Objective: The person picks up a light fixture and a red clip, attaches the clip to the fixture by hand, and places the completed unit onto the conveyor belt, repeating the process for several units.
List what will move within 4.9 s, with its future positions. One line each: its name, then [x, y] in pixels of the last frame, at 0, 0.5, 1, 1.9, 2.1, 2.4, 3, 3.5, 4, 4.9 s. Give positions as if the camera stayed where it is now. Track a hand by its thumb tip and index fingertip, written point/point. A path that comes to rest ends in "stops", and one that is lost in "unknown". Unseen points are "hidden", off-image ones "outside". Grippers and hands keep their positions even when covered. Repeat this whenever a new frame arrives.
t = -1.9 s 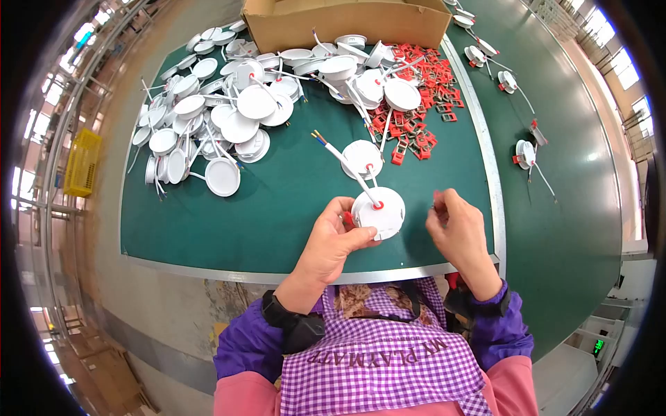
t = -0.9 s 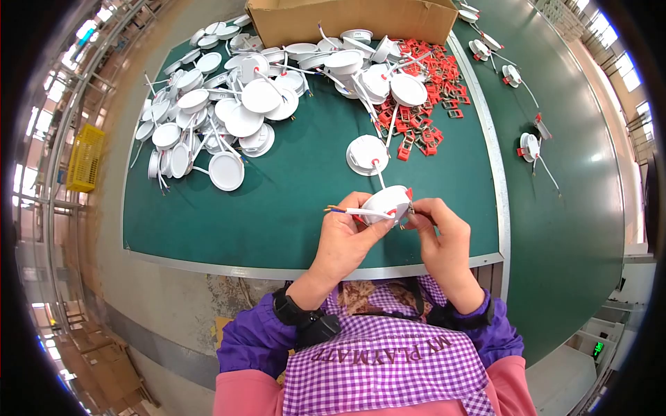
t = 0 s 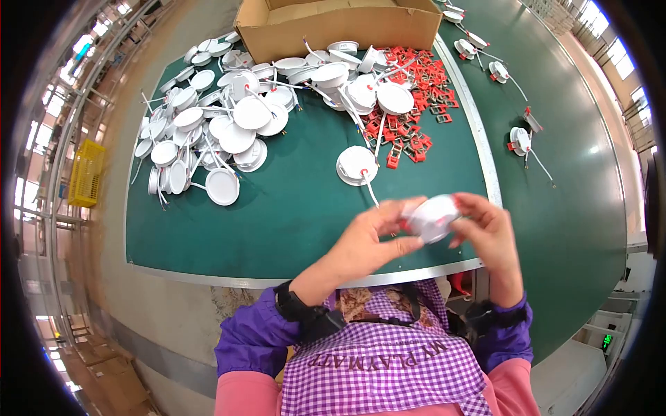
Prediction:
white round light fixture: [433, 218] [526, 185] stops
white round light fixture: [357, 165] [361, 166] [347, 199] [362, 213] [363, 215] [370, 229] [329, 228] [328, 213] [334, 210] [363, 226]
red spring clip: [457, 203] [513, 187] stops
red spring clip: [393, 158] [393, 158] [390, 160] [382, 202] [385, 202] [397, 216] [322, 211] [306, 224] [315, 227] [339, 235]
red spring clip: hidden hidden hidden [384, 161] [384, 161] [384, 161] [384, 161] [382, 171] [362, 204] [391, 213]
left hand: [419, 243]/[423, 210] [368, 183]/[348, 146] [357, 210]/[334, 173] [378, 219]/[369, 201] [379, 223]/[370, 203] [383, 243]/[378, 218] [325, 227]/[326, 201] [330, 221]/[325, 202] [346, 221]/[337, 200] [370, 239]/[364, 219]
right hand: [455, 222]/[453, 196] [458, 159]/[457, 146] [398, 170]/[406, 160] [391, 218]/[392, 210] [393, 219]/[395, 209] [398, 237]/[403, 204] [397, 168]/[400, 151] [389, 174]/[396, 159] [379, 208]/[378, 201] [396, 233]/[400, 203]

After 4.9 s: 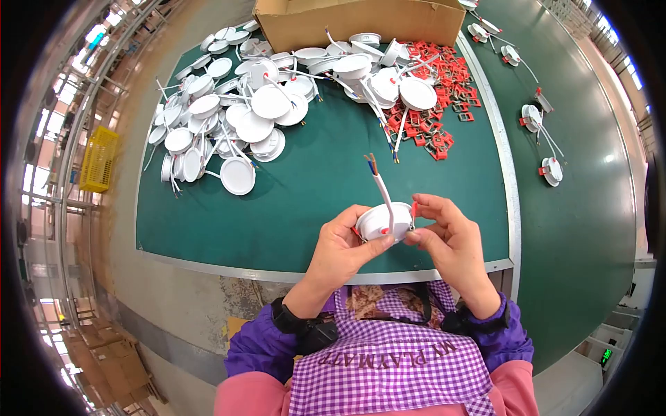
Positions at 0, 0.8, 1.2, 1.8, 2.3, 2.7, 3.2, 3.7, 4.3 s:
white round light fixture: [385, 223] [550, 186] [547, 169] stops
white round light fixture: hidden hidden hidden [313, 131] [317, 137] [345, 196] [393, 223] stops
white round light fixture: hidden hidden [395, 111] [399, 142] stops
white round light fixture: hidden hidden [358, 87] [368, 128] stops
red spring clip: hidden hidden hidden hidden hidden [439, 169] [446, 170] [413, 211] [413, 210]
left hand: [389, 236]/[384, 215] [358, 102]/[381, 76] [379, 123]/[395, 105] [348, 170]/[354, 128] [324, 148]/[315, 126] [330, 192]/[342, 186] [390, 226]/[394, 211] [397, 226]/[394, 213] [398, 236]/[393, 216]
right hand: [415, 232]/[420, 200] [557, 194]/[563, 187] [460, 141]/[459, 124] [450, 180]/[452, 174] [463, 177]/[468, 174] [442, 175]/[444, 167] [452, 174]/[454, 170] [417, 226]/[420, 215] [416, 228]/[418, 220]

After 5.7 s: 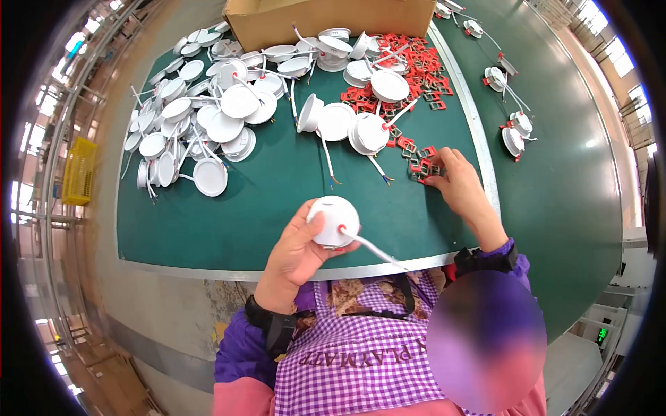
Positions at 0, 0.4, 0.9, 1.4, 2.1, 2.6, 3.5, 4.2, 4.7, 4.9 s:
white round light fixture: [333, 222] [362, 218] [368, 214] [375, 213] [410, 222] [529, 151] stops
white round light fixture: [368, 133] [368, 133] [368, 133] [368, 133] [368, 133] [377, 134] [350, 193] [351, 194] [355, 204] [357, 206]
red spring clip: [427, 179] [399, 200] [393, 202] [393, 201] [433, 210] [519, 142] stops
red spring clip: hidden [413, 171] [413, 171] [413, 171] [413, 171] [413, 171] [378, 183] [378, 184] [384, 194] [385, 197]
left hand: [323, 216]/[330, 198] [372, 226]/[368, 208] [380, 225]/[374, 204] [387, 223]/[382, 203] [416, 240]/[416, 218] [378, 149]/[376, 110] [355, 193]/[346, 177] [360, 198]/[349, 180] [362, 213]/[352, 188] [365, 215]/[357, 192]
right hand: [432, 178]/[436, 165] [410, 197]/[409, 189] [407, 207]/[411, 199] [406, 222]/[404, 210] [433, 227]/[432, 201] [476, 169]/[477, 159] [383, 198]/[382, 190] [385, 201]/[384, 192] [383, 210]/[390, 190] [384, 212]/[389, 189]

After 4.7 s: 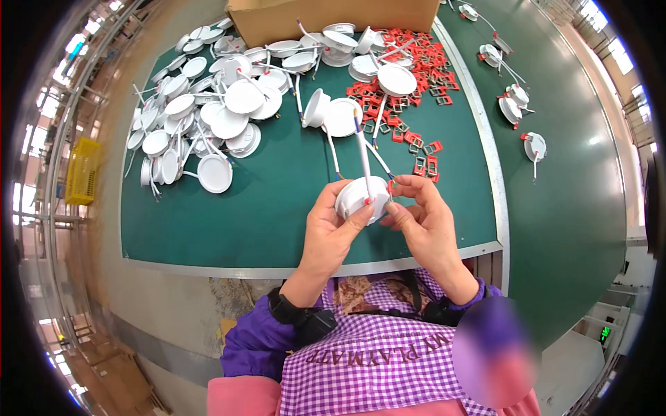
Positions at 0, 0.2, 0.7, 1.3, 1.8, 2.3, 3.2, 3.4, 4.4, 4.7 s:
white round light fixture: [363, 200] [365, 201] [343, 193] [346, 213] [346, 211] [368, 210] [392, 227] [411, 220] [518, 142] [518, 142]
white round light fixture: [315, 108] [315, 108] [315, 108] [315, 108] [315, 108] [315, 108] [315, 108] [315, 108] [273, 129] [347, 174]
red spring clip: [391, 189] [392, 192] [369, 199] [365, 240] hidden hidden hidden hidden hidden hidden
red spring clip: [419, 166] [419, 166] [419, 166] [428, 151] [452, 140] [386, 198] [418, 208] [430, 197] hidden hidden
left hand: [370, 208]/[360, 183] [373, 210]/[364, 187] [353, 209]/[339, 182] [340, 213]/[344, 185] [365, 220]/[359, 200] [387, 221]/[380, 203] [406, 242]/[402, 223] [418, 242]/[417, 214] [273, 139]/[258, 112] [340, 179]/[332, 169]
right hand: [391, 205]/[398, 185] [392, 207]/[397, 184] [438, 168]/[432, 159] [438, 162]/[437, 156] [461, 142]/[461, 143] [404, 220]/[400, 207] [421, 231]/[422, 198] [438, 221]/[431, 192] [440, 147]/[443, 142] [420, 155]/[426, 152]

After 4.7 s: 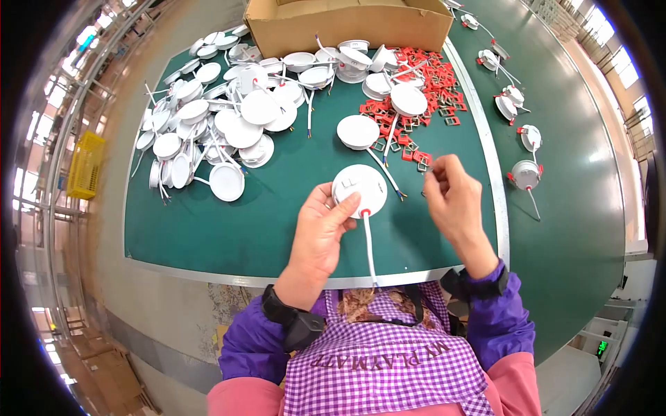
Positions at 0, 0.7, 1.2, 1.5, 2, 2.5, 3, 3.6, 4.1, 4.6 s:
white round light fixture: [359, 190] [370, 199] [372, 208] [376, 219] [338, 223] [345, 218] [355, 214] [359, 226] [466, 195] [535, 191]
red spring clip: hidden [396, 194] [403, 193] [406, 202] [328, 198] [333, 211] [337, 225] [346, 231] hidden hidden
red spring clip: [437, 188] [437, 188] [437, 188] [437, 188] [437, 189] [435, 177] [385, 203] [400, 207] hidden hidden
left hand: [354, 196]/[346, 185] [377, 209]/[366, 191] [381, 218]/[376, 202] [379, 236]/[374, 212] [329, 216]/[325, 189] [338, 211]/[338, 200] [369, 217]/[358, 201] [378, 229]/[372, 212] [409, 209]/[406, 173] [346, 138]/[359, 118]
right hand: [430, 175]/[436, 173] [402, 209]/[402, 198] [407, 213]/[411, 203] [407, 223]/[408, 192] [439, 193]/[441, 188] [443, 183]/[447, 182] [394, 221]/[396, 209] [401, 228]/[405, 199] [484, 195]/[482, 180] [450, 195]/[452, 190]

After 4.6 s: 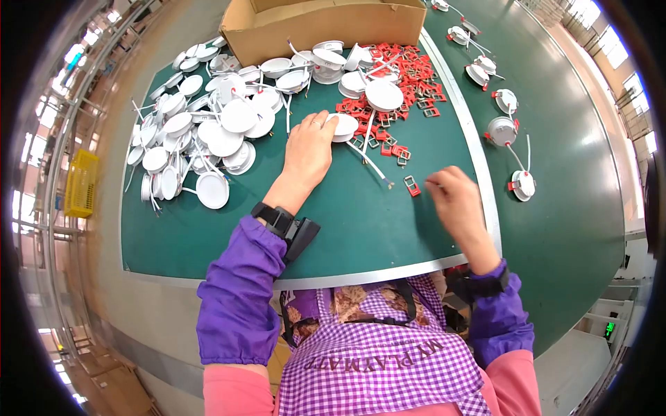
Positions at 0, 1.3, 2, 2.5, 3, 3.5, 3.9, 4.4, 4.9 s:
white round light fixture: [340, 127] [355, 202] [355, 200] [365, 214] [360, 216] [341, 220] [348, 214] [353, 214] [364, 226]
red spring clip: [412, 186] [376, 190] [376, 189] [390, 202] hidden hidden hidden hidden hidden
red spring clip: hidden [399, 157] [399, 157] [399, 157] [399, 157] [410, 169] [360, 201] [363, 201] [384, 212]
left hand: [324, 138]/[335, 117] [361, 207]/[356, 193] [362, 207]/[357, 194] [368, 223]/[364, 207] [360, 228]/[357, 205] [342, 221]/[339, 198] [358, 223]/[351, 201] [360, 226]/[357, 204] [371, 240]/[372, 216]
right hand: [430, 186]/[432, 181] [383, 210]/[383, 200] [383, 207]/[383, 199] [390, 221]/[393, 194] [414, 172]/[413, 159] [414, 166]/[416, 163] [376, 212]/[377, 203] [376, 220]/[376, 213] [386, 232]/[388, 200]

